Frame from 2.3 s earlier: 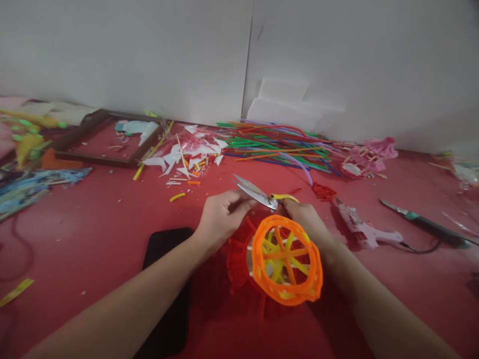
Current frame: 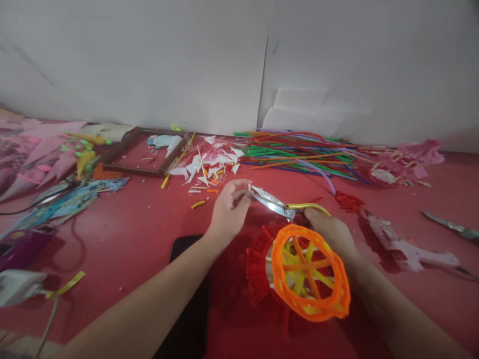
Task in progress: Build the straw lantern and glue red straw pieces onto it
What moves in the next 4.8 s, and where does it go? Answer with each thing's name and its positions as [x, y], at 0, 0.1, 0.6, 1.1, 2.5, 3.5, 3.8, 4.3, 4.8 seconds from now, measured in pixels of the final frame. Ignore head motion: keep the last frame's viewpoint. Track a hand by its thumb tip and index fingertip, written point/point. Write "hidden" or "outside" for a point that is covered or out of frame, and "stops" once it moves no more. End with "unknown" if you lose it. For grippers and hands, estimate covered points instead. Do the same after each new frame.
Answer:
scissors with red and yellow handles: [290, 212] [289, 212] [291, 210] [297, 205] [293, 211] [316, 209] [307, 209] [298, 206] [292, 206]
short pale wooden stick: [249, 187] [249, 187] [256, 189] [265, 182] [266, 187] [287, 167] [281, 170] [266, 172] hidden
left hand: [254, 192]/[250, 185] [255, 192]/[248, 188] [260, 194]/[249, 190] [262, 195]/[252, 192] [261, 197]/[261, 195] [259, 178]/[255, 164] [283, 172]/[284, 163] [275, 169]/[283, 164] [269, 165]/[285, 168]
right hand: [300, 223]/[302, 228] [301, 222]/[302, 228] [300, 220]/[301, 225] [293, 217]/[299, 219] [305, 227]/[302, 226] [301, 220]/[326, 241] [299, 216]/[310, 234] [298, 205]/[297, 227] [283, 215]/[293, 233]

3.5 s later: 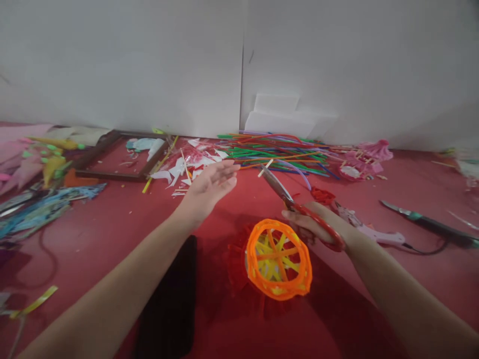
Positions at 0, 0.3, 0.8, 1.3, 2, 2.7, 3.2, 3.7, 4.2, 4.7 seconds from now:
scissors with red and yellow handles: [292, 204] [284, 205] [276, 202] [271, 203] [272, 201] [271, 203] [277, 199] [274, 198] [274, 201] [271, 202]
short pale wooden stick: [266, 168] [258, 170] [247, 172] hidden hidden hidden hidden hidden hidden [246, 187]
left hand: [238, 179]/[235, 165] [259, 172]/[262, 164] [254, 170]/[262, 165] [249, 166]/[264, 169] [256, 173]/[267, 173] [254, 172]/[266, 176] [266, 179]/[264, 182] [264, 185]/[261, 185] [266, 184]/[261, 188] [258, 188]/[259, 194]
right hand: [279, 215]/[302, 232] [276, 211]/[288, 227] [275, 202]/[276, 222] [263, 211]/[273, 228] [272, 199]/[274, 231] [267, 202]/[273, 231] [280, 194]/[287, 221] [283, 190]/[275, 224] [275, 193]/[279, 220] [268, 202]/[277, 223]

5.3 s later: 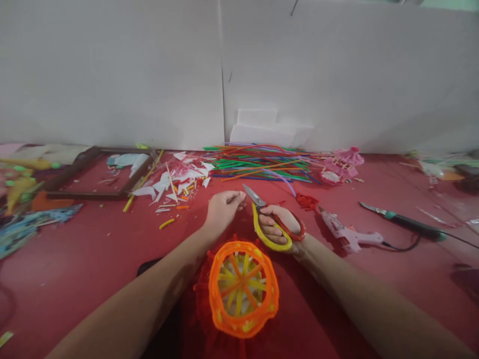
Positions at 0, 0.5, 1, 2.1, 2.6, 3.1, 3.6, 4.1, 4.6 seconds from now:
scissors with red and yellow handles: [266, 210] [277, 198] [269, 204] stops
short pale wooden stick: [234, 197] [240, 188] [240, 192] stops
right hand: [259, 208]/[274, 223] [264, 206]/[271, 223] [263, 215]/[276, 214] [263, 216]/[275, 214] [263, 216]/[277, 215] [261, 217]/[275, 212] [260, 219]/[276, 212] [260, 219]/[277, 216] [263, 217]/[278, 217]

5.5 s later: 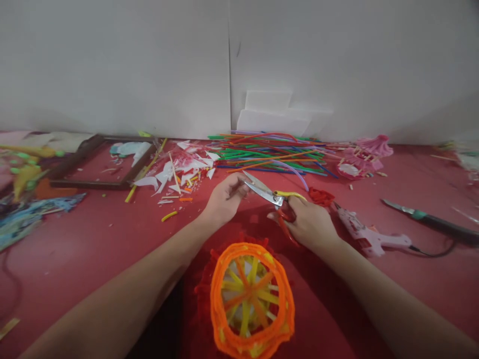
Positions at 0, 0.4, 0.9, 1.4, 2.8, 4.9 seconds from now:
scissors with red and yellow handles: [278, 201] [279, 202] [284, 191] [277, 203] [287, 200] [287, 200]
orange, yellow and red straw lantern: [249, 297] [249, 297] [249, 297] [249, 297] [247, 283] [248, 231]
short pale wooden stick: [245, 182] [244, 181] [242, 172] [255, 197] [288, 183] hidden
pink hot glue gun: [369, 235] [369, 235] [369, 235] [369, 235] [369, 235] [374, 305]
left hand: [255, 185]/[249, 188] [252, 184]/[248, 191] [243, 176]/[245, 172] [261, 192]/[257, 189] [254, 348]/[252, 246] [236, 251]/[233, 220]
right hand: [271, 211]/[285, 209] [271, 212]/[287, 212] [279, 203]/[288, 200] [275, 215]/[270, 198] [287, 192]/[286, 188] [342, 283]/[332, 261]

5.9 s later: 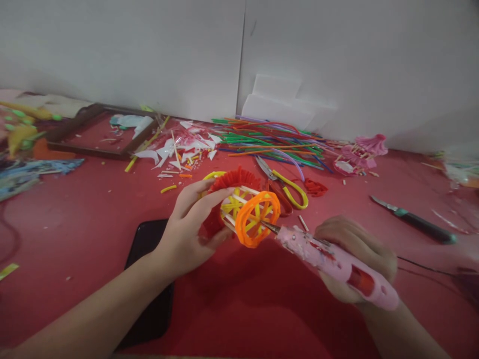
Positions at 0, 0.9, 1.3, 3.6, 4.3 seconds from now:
pink hot glue gun: [335, 264] [333, 260] [333, 261] [354, 228] [384, 239]
left hand: [231, 222]/[234, 192] [228, 221]/[231, 193] [227, 221]/[231, 193] [239, 232]/[227, 187] [237, 229]/[219, 185]
right hand: [320, 258]/[317, 247] [318, 254]/[313, 242] [315, 254]/[310, 230] [337, 227]/[342, 201] [318, 219]/[320, 215]

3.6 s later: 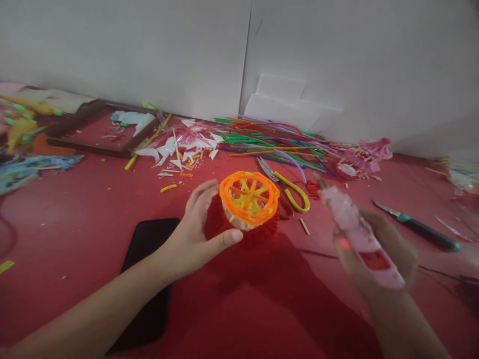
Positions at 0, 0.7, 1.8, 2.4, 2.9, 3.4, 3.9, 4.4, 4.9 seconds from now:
short pale wooden stick: [305, 226] [305, 226] [262, 187] [259, 189] [261, 189] [268, 189] [261, 190] stops
pink hot glue gun: [358, 234] [387, 246] hidden hidden hidden hidden hidden hidden hidden
left hand: [239, 234]/[228, 188] [237, 231]/[220, 186] [241, 235]/[230, 197] stops
right hand: [339, 232]/[346, 206] [319, 223]/[322, 219] [266, 184]/[266, 179] [266, 188]/[261, 187] [268, 188]/[262, 188] [276, 187]/[272, 189] [271, 188]/[264, 190] stops

